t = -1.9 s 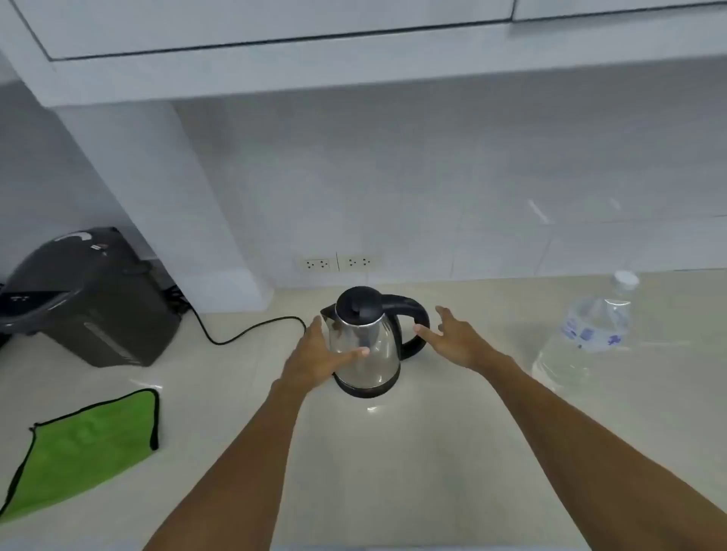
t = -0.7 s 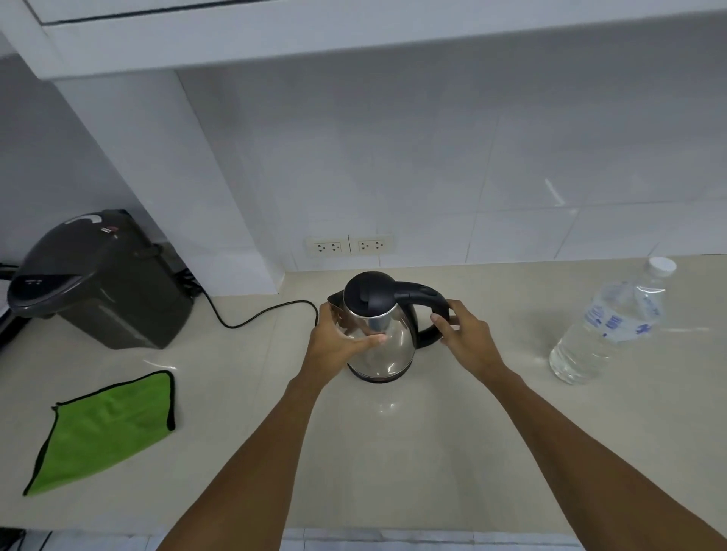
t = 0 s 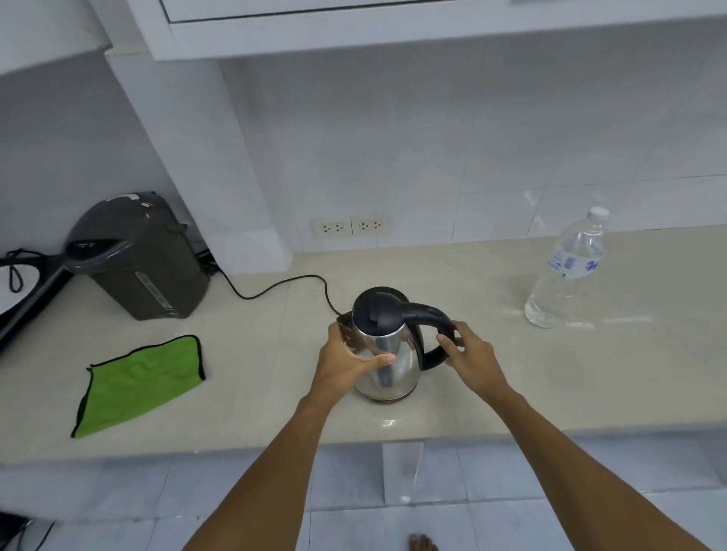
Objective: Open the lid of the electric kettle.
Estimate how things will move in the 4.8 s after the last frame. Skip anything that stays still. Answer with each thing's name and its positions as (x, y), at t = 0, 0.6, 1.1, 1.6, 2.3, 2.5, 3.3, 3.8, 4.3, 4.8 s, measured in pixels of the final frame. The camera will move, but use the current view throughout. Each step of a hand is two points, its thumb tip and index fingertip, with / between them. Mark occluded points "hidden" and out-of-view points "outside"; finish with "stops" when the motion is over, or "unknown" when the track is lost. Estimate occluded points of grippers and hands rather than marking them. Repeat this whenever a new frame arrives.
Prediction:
right hand: (440, 335)/(443, 325) (444, 340)/(445, 329) (450, 317)/(452, 299) (376, 316)/(386, 297) (382, 313)/(385, 302) (383, 313)/(388, 311) (392, 303)/(387, 289) (433, 289)/(420, 275) (451, 298)/(439, 291) (456, 308)/(448, 302)

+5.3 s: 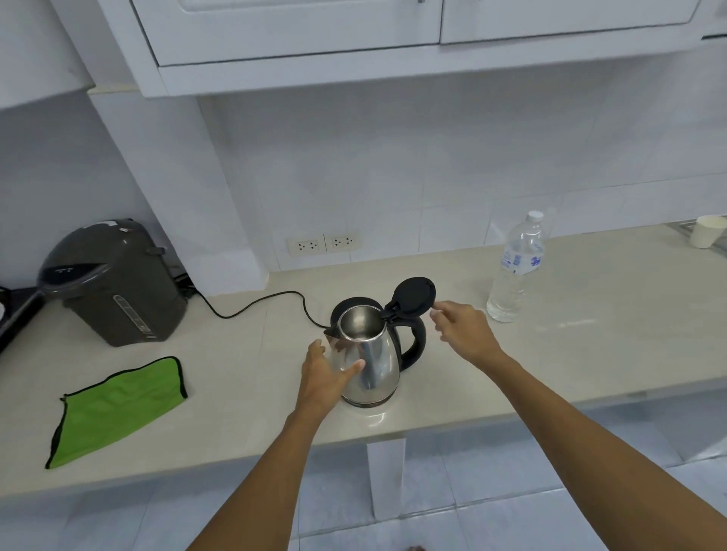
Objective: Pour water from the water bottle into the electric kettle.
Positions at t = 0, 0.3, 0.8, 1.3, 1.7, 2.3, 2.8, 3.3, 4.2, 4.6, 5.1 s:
clear plastic water bottle with blue and white label: (516, 270) (516, 270) (516, 270) (521, 266) (521, 264) (524, 269) (491, 330) (376, 370) (271, 385) (271, 380) (273, 373)
small white bottle cap: (535, 216) (535, 216) (535, 216) (536, 213) (534, 215) (541, 211) (513, 241) (477, 258) (417, 286) (436, 296) (440, 299)
left hand: (362, 364)/(324, 342) (397, 344)/(358, 307) (536, 287)/(488, 246) (543, 267)/(504, 246) (543, 279)/(506, 262) (541, 290)/(516, 268) (510, 354)/(486, 315) (395, 397)/(380, 345) (285, 409)/(273, 371) (282, 403)/(268, 363) (284, 396)/(269, 355)
right hand: (436, 312)/(426, 310) (460, 318)/(467, 299) (539, 259)/(547, 243) (531, 211)/(538, 214) (520, 213)/(542, 215) (526, 210)/(555, 214) (497, 240)/(519, 249) (389, 266)/(432, 282) (412, 293)/(403, 290) (431, 302)/(423, 299) (436, 305)/(428, 302)

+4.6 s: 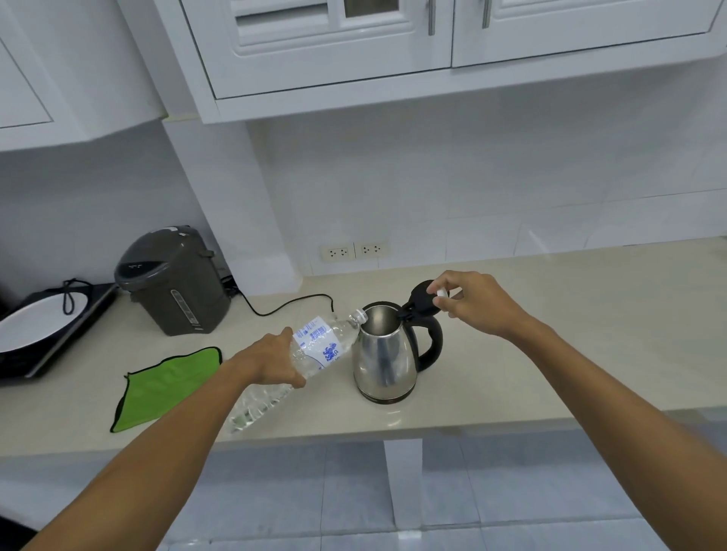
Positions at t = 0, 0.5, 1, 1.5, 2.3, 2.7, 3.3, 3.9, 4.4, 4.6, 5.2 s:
clear plastic water bottle with blue and white label: (294, 366) (297, 360) (295, 361) (296, 360) (294, 358) (298, 359) (322, 374) (337, 379) (341, 383) (339, 379) (348, 387)
small white bottle cap: (442, 293) (447, 296) (444, 299) (442, 302) (437, 304) (427, 306) (395, 301) (392, 311) (397, 317) (388, 307) (406, 322)
left hand: (301, 385)/(292, 351) (304, 379)/(293, 343) (302, 381)/(292, 344) (303, 380)/(295, 344) (302, 379)/(293, 345) (307, 380)/(296, 347) (335, 392)/(321, 362) (349, 401)/(338, 364) (354, 406)/(344, 367) (353, 404)/(342, 366) (362, 410)/(351, 370)
right hand: (438, 299)/(431, 296) (442, 302)/(435, 300) (438, 303)/(432, 301) (437, 305)/(430, 304) (432, 309)/(426, 307) (422, 310)/(421, 303) (397, 307)/(391, 297) (402, 313)/(390, 305) (390, 301)/(412, 319) (389, 311)/(391, 307) (405, 307)/(424, 321)

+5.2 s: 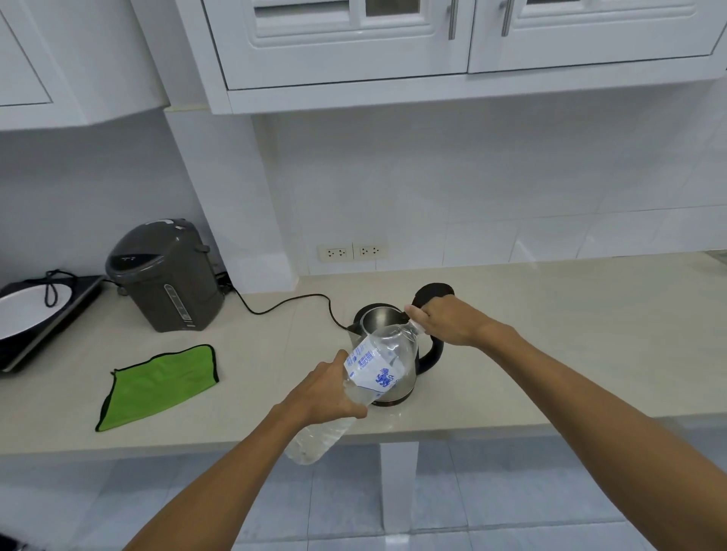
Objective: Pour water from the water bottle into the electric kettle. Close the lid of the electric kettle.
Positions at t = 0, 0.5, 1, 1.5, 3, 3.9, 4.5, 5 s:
clear plastic water bottle with blue and white label: (353, 389) (402, 397) (516, 341) (551, 298) stops
small white bottle cap: (417, 324) (456, 321) (531, 272) (565, 251) stops
left hand: (368, 412)/(356, 372) (419, 418)/(407, 371) (539, 362)/(503, 332) (565, 321)/(537, 300) (485, 372)/(463, 344) (378, 351)/(350, 320) (378, 354)/(360, 328) (377, 355)/(358, 331)
right hand: (413, 309)/(432, 324) (437, 320)/(455, 337) (520, 317)/(526, 283) (556, 282)/(562, 256) (495, 347)/(504, 313) (428, 311)/(435, 270) (387, 312)/(378, 277) (371, 333)/(362, 305)

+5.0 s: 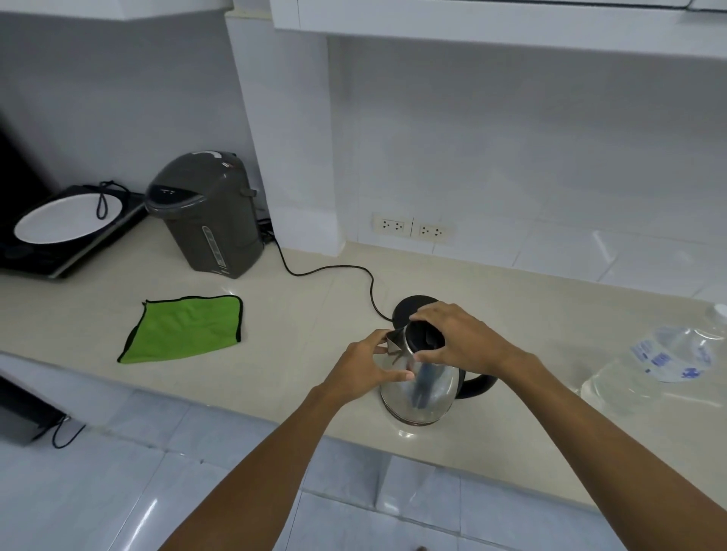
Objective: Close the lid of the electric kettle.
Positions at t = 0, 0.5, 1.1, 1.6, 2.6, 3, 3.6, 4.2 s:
steel electric kettle with black lid and handle: (420, 373) (420, 372) (421, 373) (423, 370) (424, 357) (431, 297) (432, 284) (435, 293)
left hand: (414, 378)/(397, 338) (411, 377)/(396, 338) (411, 377)/(396, 338) (412, 381)/(395, 337) (423, 373)/(400, 326) (431, 307)/(411, 267) (433, 288)/(411, 255) (436, 301)/(416, 264)
right hand: (415, 354)/(411, 313) (413, 355)/(414, 312) (413, 359)/(415, 316) (461, 374)/(476, 329) (490, 355)/(497, 342) (491, 289)/(497, 277) (483, 273)/(489, 264) (487, 287)/(492, 278)

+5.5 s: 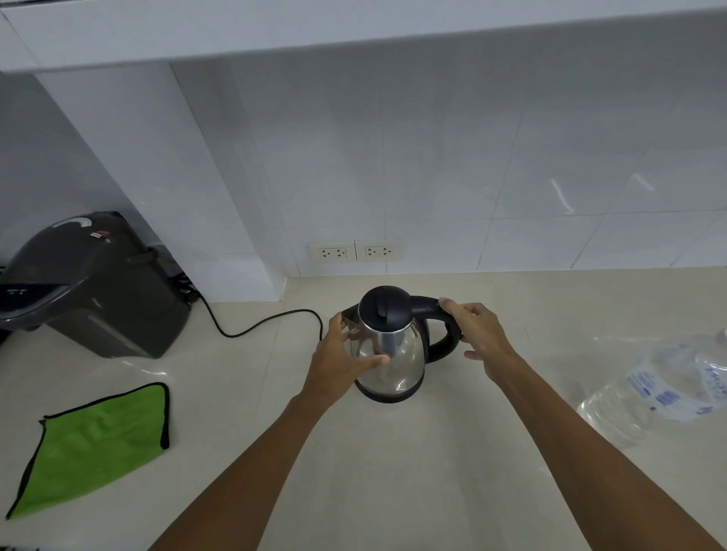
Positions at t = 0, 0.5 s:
right hand: (443, 298)/(450, 312) (438, 316)/(454, 313)

